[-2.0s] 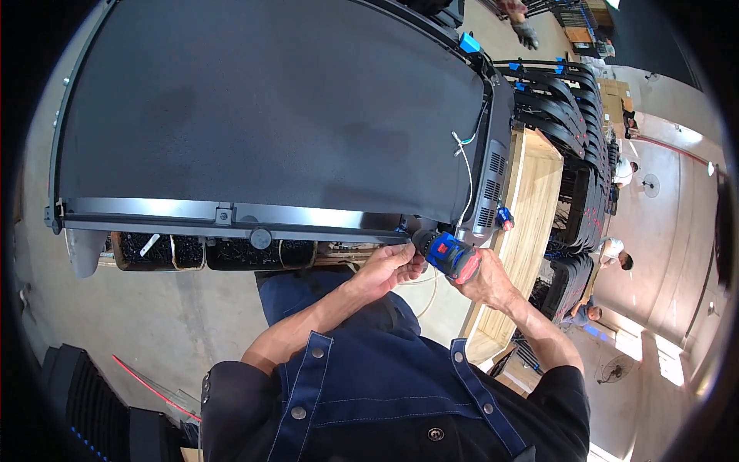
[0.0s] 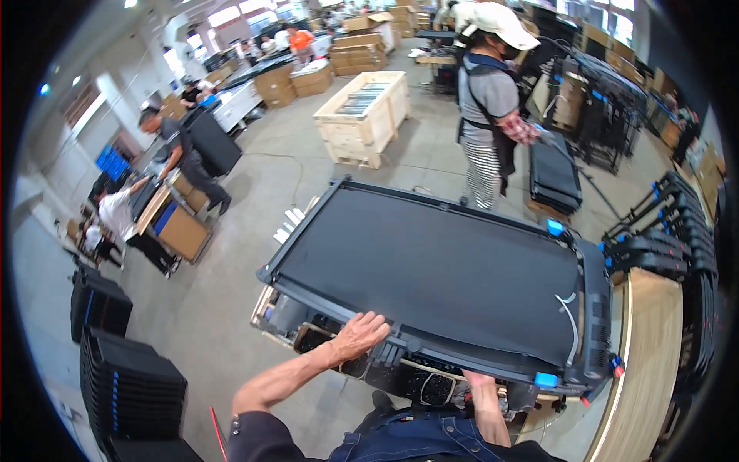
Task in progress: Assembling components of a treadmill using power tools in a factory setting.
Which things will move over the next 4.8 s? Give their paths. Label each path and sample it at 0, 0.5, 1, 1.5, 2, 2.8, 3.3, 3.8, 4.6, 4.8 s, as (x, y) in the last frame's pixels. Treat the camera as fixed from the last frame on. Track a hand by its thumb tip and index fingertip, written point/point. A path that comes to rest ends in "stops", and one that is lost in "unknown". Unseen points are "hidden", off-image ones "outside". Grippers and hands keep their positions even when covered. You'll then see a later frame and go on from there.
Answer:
assembled black treadmill base: (433, 283) (358, 340) (227, 290) (232, 252) (205, 243) (172, 229) (164, 209) (194, 195) stops
left hand: (384, 337)/(385, 331) (256, 396)/(232, 358) (116, 353)/(106, 316) (118, 253)/(128, 235) (168, 263)/(171, 261) (152, 248)/(155, 247) (157, 244)/(159, 243) (170, 252)/(173, 254) (209, 285)/(207, 287) (225, 299)/(224, 302)
right hand: (496, 343)/(483, 336) (426, 302)/(407, 310) (296, 298)/(284, 311) (251, 260)/(242, 272) (229, 210)/(221, 220) (195, 189)/(191, 199) (199, 189)/(199, 191) (214, 253)/(217, 253) (213, 356)/(216, 359) (217, 371)/(221, 374)

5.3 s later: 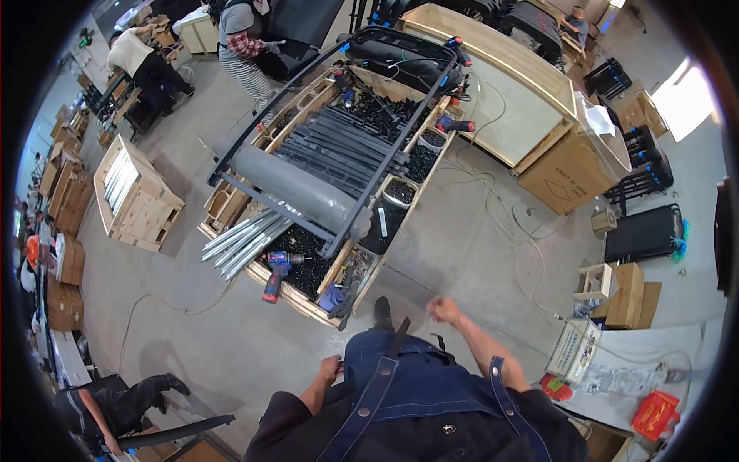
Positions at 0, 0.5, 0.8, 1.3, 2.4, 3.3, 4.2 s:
black metal support bar: hidden hidden (368, 170) (416, 158) (342, 97) hidden hidden
running board with black belt: (298, 25) (298, 25) (298, 25) (298, 25) (334, 91) (338, 118) (331, 137)
left hand: (341, 355)/(343, 358) (359, 348)/(363, 346) (413, 352)/(416, 351) (406, 298)/(407, 298) (295, 76)/(298, 80) (366, 129)/(365, 137) (365, 170)/(370, 174)
right hand: (427, 308)/(428, 308) (382, 176)/(379, 166) (370, 178)/(367, 171) (428, 162)/(429, 168) (363, 112)/(353, 105) (367, 132)/(364, 132) (431, 54)/(437, 62)

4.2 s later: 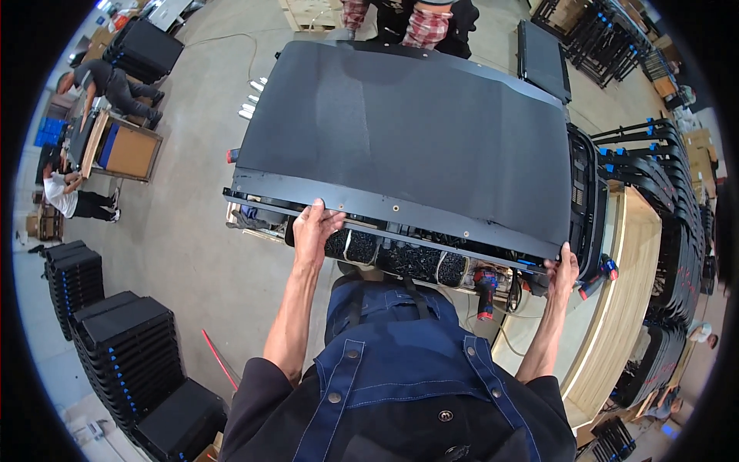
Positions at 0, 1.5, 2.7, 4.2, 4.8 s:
running board with black belt: (404, 144) (436, 171) (401, 154) stops
black pneumatic screwdriver with hose: hidden hidden (558, 327) (495, 288) (496, 275)
small black bolt: hidden hidden hidden (419, 284) (435, 291)
left hand: (317, 200)/(329, 206) (282, 212)/(296, 203) (342, 273)/(338, 276) (412, 289)/(419, 283) (431, 292)/(427, 283)
right hand: (568, 243)/(559, 253) (536, 274)/(545, 270) (563, 323)/(560, 325) (513, 281)/(519, 247) (512, 258)/(510, 236)

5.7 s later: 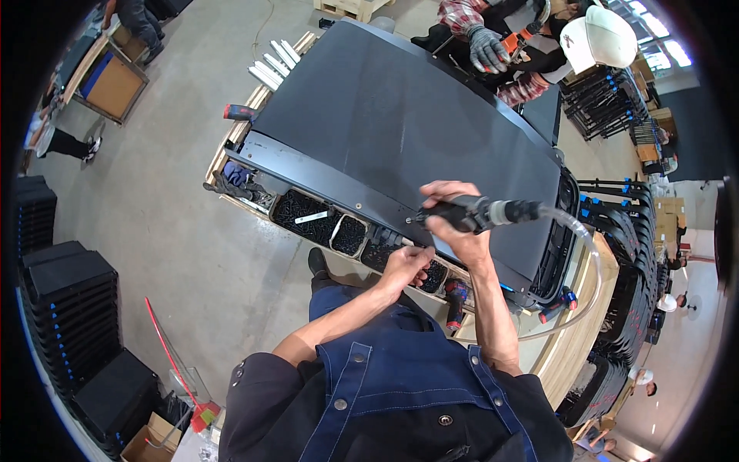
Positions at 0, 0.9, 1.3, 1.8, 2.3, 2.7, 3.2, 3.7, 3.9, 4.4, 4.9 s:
black pneumatic screwdriver with hose: (468, 214) (447, 196) (458, 224) (456, 206) (453, 221) (453, 221) (453, 221) (453, 221) (453, 221) (453, 221) (457, 215)
flat silver wrench: (312, 217) (312, 217) (312, 217) (312, 217) (312, 217) (310, 245) (310, 285) (349, 322) (390, 320) (384, 299) (380, 284)
small metal nut: hidden hidden hidden hidden hidden hidden (357, 250) (381, 267) (400, 270) hidden hidden
left hand: (430, 242)/(427, 256) (441, 246)/(419, 244) (414, 235)/(404, 240) (336, 189)/(348, 197) (319, 225)/(313, 215) (315, 227)/(317, 216) (329, 250)/(331, 248) (378, 271)/(375, 263) (398, 276)/(395, 269) (412, 284)/(405, 270) (388, 235)/(390, 241)
right hand: (432, 219)/(437, 193) (416, 209)/(420, 183) (421, 226)/(430, 197) (416, 211)/(438, 170) (363, 270)/(365, 267) (348, 252)/(351, 247) (356, 247)/(355, 245) (393, 267)/(386, 260) (405, 277)/(407, 268) (414, 282)/(420, 277) (427, 230)/(438, 183)

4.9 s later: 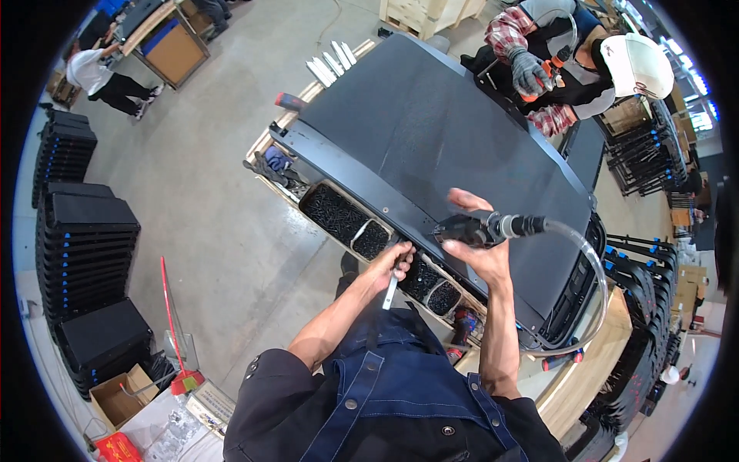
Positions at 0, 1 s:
flat silver wrench: (390, 291) (414, 271)
left hand: (409, 244)/(410, 252) (430, 242)/(429, 234)

